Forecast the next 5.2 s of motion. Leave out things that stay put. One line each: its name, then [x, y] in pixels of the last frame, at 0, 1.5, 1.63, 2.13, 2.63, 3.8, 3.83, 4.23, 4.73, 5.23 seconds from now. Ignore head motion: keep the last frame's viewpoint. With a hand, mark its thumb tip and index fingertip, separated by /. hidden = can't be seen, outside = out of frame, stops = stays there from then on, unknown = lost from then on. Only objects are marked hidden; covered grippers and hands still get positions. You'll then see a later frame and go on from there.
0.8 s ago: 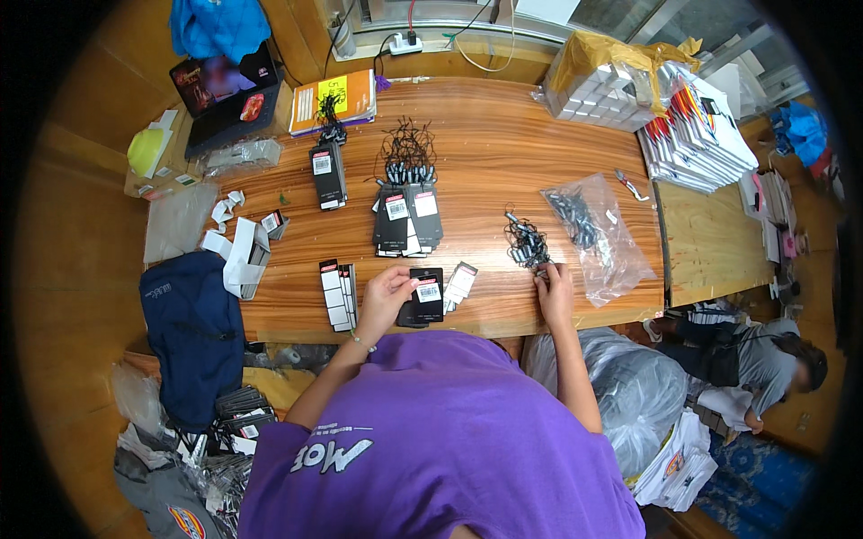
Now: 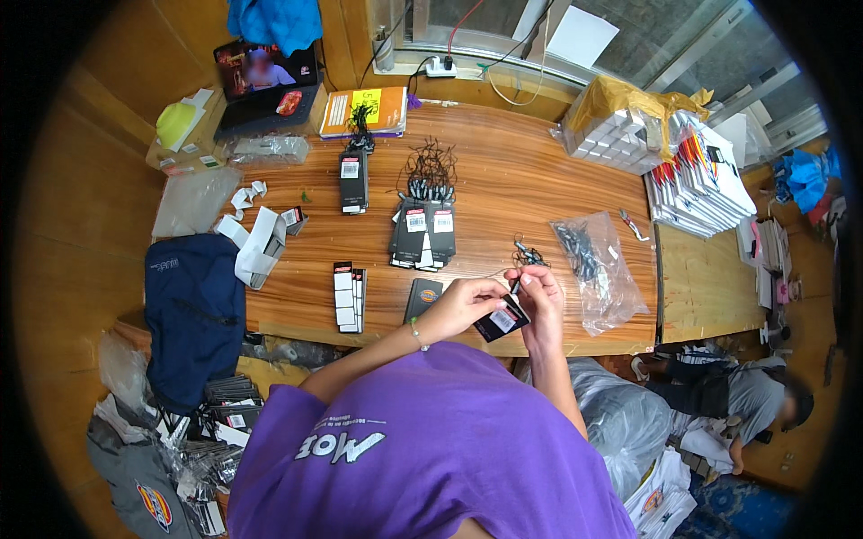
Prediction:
black hang tag with barcode sticker: [500, 318] [457, 300] [455, 299] [452, 303] hidden [475, 306] [460, 312] [488, 272] [451, 285] hidden
black tag string with fastener: [515, 286] [471, 269] [472, 271] [470, 271] [472, 276] [496, 283] [494, 278] [503, 262] [454, 274] hidden
narrow white label tag with black top: hidden hidden hidden hidden hidden hidden hidden hidden [379, 287] [431, 295]
left hand: [500, 304]/[506, 298] [466, 275]/[463, 273] [466, 277]/[462, 273] [464, 277]/[459, 277] [468, 283]/[460, 278] [469, 303]/[472, 289] [467, 300]/[471, 285] [350, 282]/[339, 249] [372, 271]/[371, 257] [435, 283]/[433, 271]
right hand: [527, 276]/[527, 268] [480, 278]/[484, 269] [480, 279]/[482, 272] [477, 280]/[480, 274] [478, 279]/[480, 272] [523, 252]/[517, 253] [537, 244]/[530, 245] [511, 261]/[505, 257] [455, 280]/[450, 268] [451, 275]/[455, 258]

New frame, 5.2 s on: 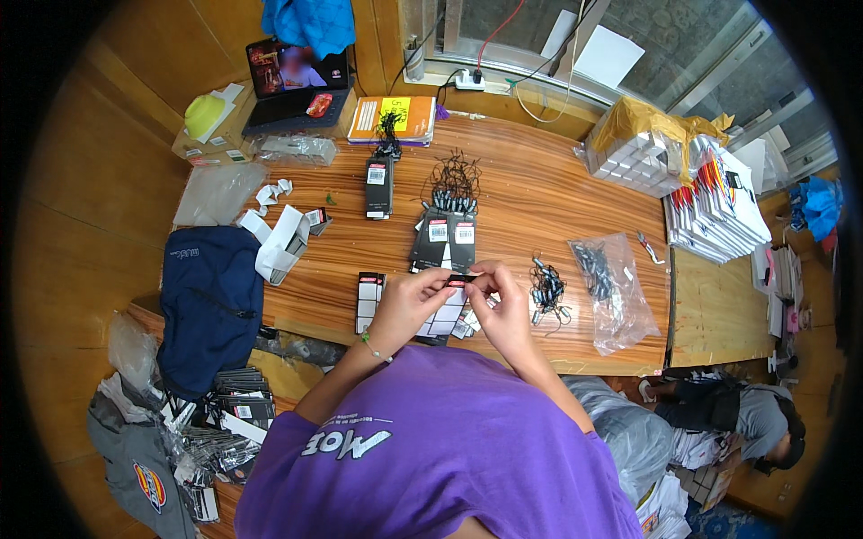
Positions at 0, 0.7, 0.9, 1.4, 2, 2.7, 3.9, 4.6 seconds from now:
black hang tag with barcode sticker: hidden hidden hidden [447, 306] [462, 302] [468, 310] [461, 315] [451, 314]
narrow white label tag with black top: [449, 305] [456, 283] [406, 273] [456, 255] [449, 265] [457, 279] [449, 266] [434, 266]
narrow white label tag with black top: [431, 318] [431, 297] [431, 292] [431, 278] [398, 291] [363, 305] stops
left hand: [454, 293]/[453, 281] [453, 294]/[454, 287] [454, 299]/[456, 293] [430, 281]/[427, 270] [411, 292]/[397, 255] [453, 292]/[455, 285] [466, 295]/[466, 279] [449, 285]/[449, 274]
right hand: [470, 286]/[475, 270] [474, 280]/[465, 275] [474, 284]/[467, 281] [492, 266]/[490, 270] [484, 275]/[482, 278] [527, 263]/[519, 268] [519, 267]/[507, 271] [538, 254]/[530, 257]

